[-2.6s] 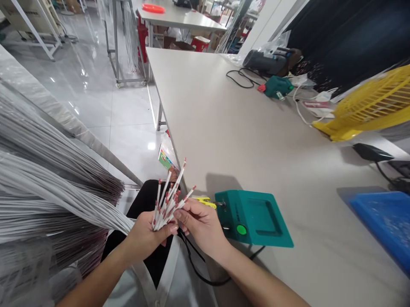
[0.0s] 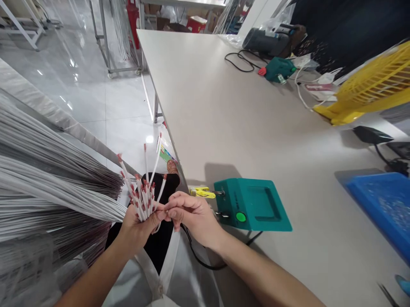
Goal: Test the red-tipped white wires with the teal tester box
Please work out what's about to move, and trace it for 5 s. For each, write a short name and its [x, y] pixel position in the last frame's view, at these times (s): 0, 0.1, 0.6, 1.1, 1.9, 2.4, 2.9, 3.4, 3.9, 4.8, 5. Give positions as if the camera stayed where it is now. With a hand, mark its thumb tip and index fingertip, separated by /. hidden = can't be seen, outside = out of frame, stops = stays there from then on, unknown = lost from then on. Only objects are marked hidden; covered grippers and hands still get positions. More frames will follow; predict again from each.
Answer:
bundle of red-tipped white wires: [143, 204] [143, 202] [146, 200] [149, 200] [144, 193] [150, 200] [146, 198] [146, 199] [149, 199] [147, 201] [147, 201]
left hand: [188, 211]/[189, 220] [188, 208]/[190, 215] [189, 208]/[184, 203] [193, 212]/[190, 213] [184, 205]/[183, 207] [191, 210]/[192, 213] [189, 208]/[188, 210] [187, 210]/[186, 210] [193, 213]/[192, 216] [188, 213]/[187, 216] [187, 212]/[187, 214]
right hand: [190, 214]/[188, 213] [191, 210]/[187, 209] [201, 211]/[197, 213] [198, 208]/[193, 208] [205, 204]/[196, 198] [199, 205]/[193, 211] [196, 206]/[195, 199] [200, 213]/[193, 212] [199, 209]/[195, 210] [203, 209]/[192, 208] [202, 211]/[195, 208]

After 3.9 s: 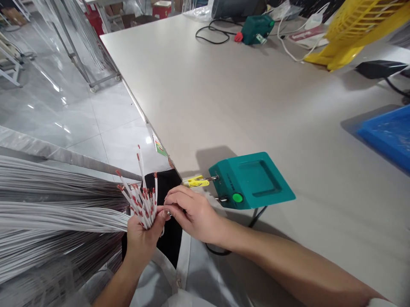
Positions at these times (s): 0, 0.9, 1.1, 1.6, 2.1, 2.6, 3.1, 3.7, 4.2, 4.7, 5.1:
bundle of red-tipped white wires: [145, 210] [144, 212] [143, 212] [140, 213] [132, 211] [148, 203] [157, 186] [167, 184] [166, 185] [150, 197] [156, 210]
left hand: [190, 213]/[192, 215] [186, 213]/[188, 216] [185, 213]/[187, 215] [184, 213]/[186, 217] [176, 209]/[180, 213] [191, 207]/[189, 201] [200, 189]/[194, 178] [209, 191]/[204, 180] [207, 191]/[201, 179] [193, 201]/[190, 197] [200, 217]/[198, 217]
right hand: [193, 207]/[189, 210] [197, 207]/[187, 209] [196, 209]/[190, 208] [188, 210]/[182, 201] [194, 209]/[195, 215] [219, 196]/[214, 189] [228, 186]/[231, 184] [230, 183]/[233, 183] [224, 197]/[216, 170] [215, 202]/[210, 187] [196, 207]/[201, 210]

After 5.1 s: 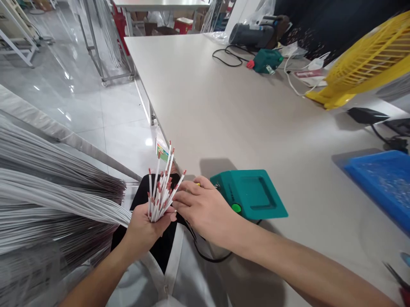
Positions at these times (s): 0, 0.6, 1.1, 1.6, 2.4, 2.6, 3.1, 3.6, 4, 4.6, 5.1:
bundle of red-tipped white wires: [158, 203] [151, 197] [150, 199] [156, 202] [151, 197] [154, 199] [136, 198] [143, 198] [138, 192] [150, 195] [150, 189]
left hand: [200, 217]/[197, 217] [192, 208]/[187, 204] [191, 211]/[190, 212] [193, 212]/[196, 218] [190, 203]/[191, 210] [193, 207]/[193, 212] [182, 209]/[182, 215] [185, 206]/[190, 208] [180, 199]/[183, 201] [193, 210]/[191, 209] [192, 207]/[190, 207]
right hand: [198, 206]/[201, 211] [194, 207]/[191, 204] [191, 204]/[190, 210] [198, 206]/[196, 211] [207, 209]/[198, 208] [199, 206]/[192, 201] [181, 212]/[181, 212] [194, 201]/[189, 203] [201, 209]/[198, 215] [195, 203]/[192, 209] [198, 204]/[195, 194]

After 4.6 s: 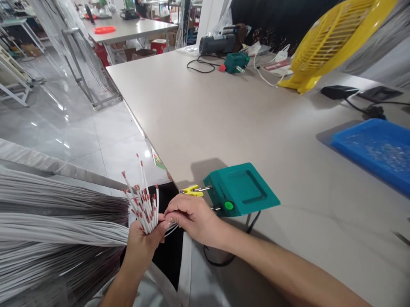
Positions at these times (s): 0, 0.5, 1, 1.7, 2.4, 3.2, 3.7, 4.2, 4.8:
bundle of red-tipped white wires: [147, 215] [146, 209] [146, 208] [151, 208] [158, 195] [166, 195] [152, 205] [154, 217] [147, 214]
left hand: [191, 222]/[190, 222] [189, 219]/[188, 219] [189, 219]/[186, 218] [193, 216]/[191, 215] [198, 202]/[191, 188] [205, 204]/[198, 191] [194, 211]/[192, 211] [192, 225]/[191, 229] [190, 216]/[189, 219]
right hand: [190, 215]/[189, 221] [193, 216]/[189, 205] [203, 204]/[197, 205] [203, 220]/[203, 222] [223, 198]/[226, 194] [220, 203]/[215, 182] [206, 214]/[200, 200] [199, 213]/[201, 214] [193, 216]/[191, 210]

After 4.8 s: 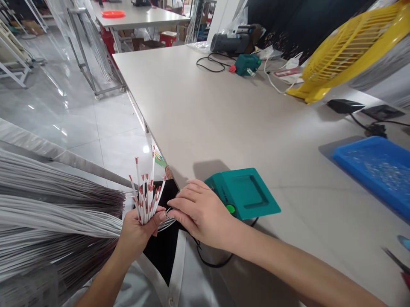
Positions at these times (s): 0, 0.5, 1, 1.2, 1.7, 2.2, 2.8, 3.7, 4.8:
bundle of red-tipped white wires: [147, 206] [156, 209] [128, 198] [143, 208] [152, 210] [137, 203] [136, 209] [137, 217] [149, 220]
left hand: [190, 213]/[188, 215] [197, 218]/[192, 230] [172, 199]/[175, 199] [186, 209]/[188, 207] [191, 217]/[189, 230] [180, 208]/[182, 212] [181, 219]/[182, 227] [181, 220]/[187, 220] [190, 223]/[190, 237]
right hand: [195, 213]/[192, 207] [191, 205]/[191, 211] [191, 211]/[191, 219] [187, 215]/[185, 220] [194, 211]/[189, 215] [200, 210]/[193, 206] [182, 219]/[179, 221] [184, 209]/[182, 218] [192, 219]/[189, 227]

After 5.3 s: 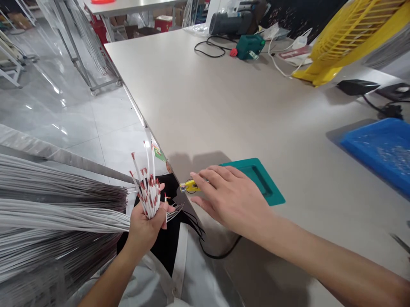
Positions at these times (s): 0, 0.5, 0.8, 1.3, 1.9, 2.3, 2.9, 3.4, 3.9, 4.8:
bundle of red-tipped white wires: [149, 200] [162, 189] [166, 186] [168, 187] [153, 201] [157, 207] [154, 209] [132, 207] [156, 209] [151, 207]
yellow test clip: [192, 186] [192, 185] [191, 185] [193, 185] [195, 190] [197, 194] [197, 194] [197, 194] hidden hidden
left hand: [192, 201]/[187, 188] [204, 194]/[198, 181] [206, 195]/[200, 182] [204, 196]/[202, 188] [195, 209]/[193, 211] [194, 216]/[194, 220] [193, 214]/[192, 224] [173, 197]/[180, 197] [192, 209]/[194, 209] [190, 209]/[191, 214]
right hand: [218, 196]/[216, 180] [227, 186]/[230, 190] [229, 185]/[233, 192] [220, 198]/[213, 172] [201, 210]/[191, 198] [201, 207]/[202, 212] [185, 208]/[186, 212] [192, 206]/[187, 210] [193, 204]/[190, 206] [196, 204]/[187, 202]

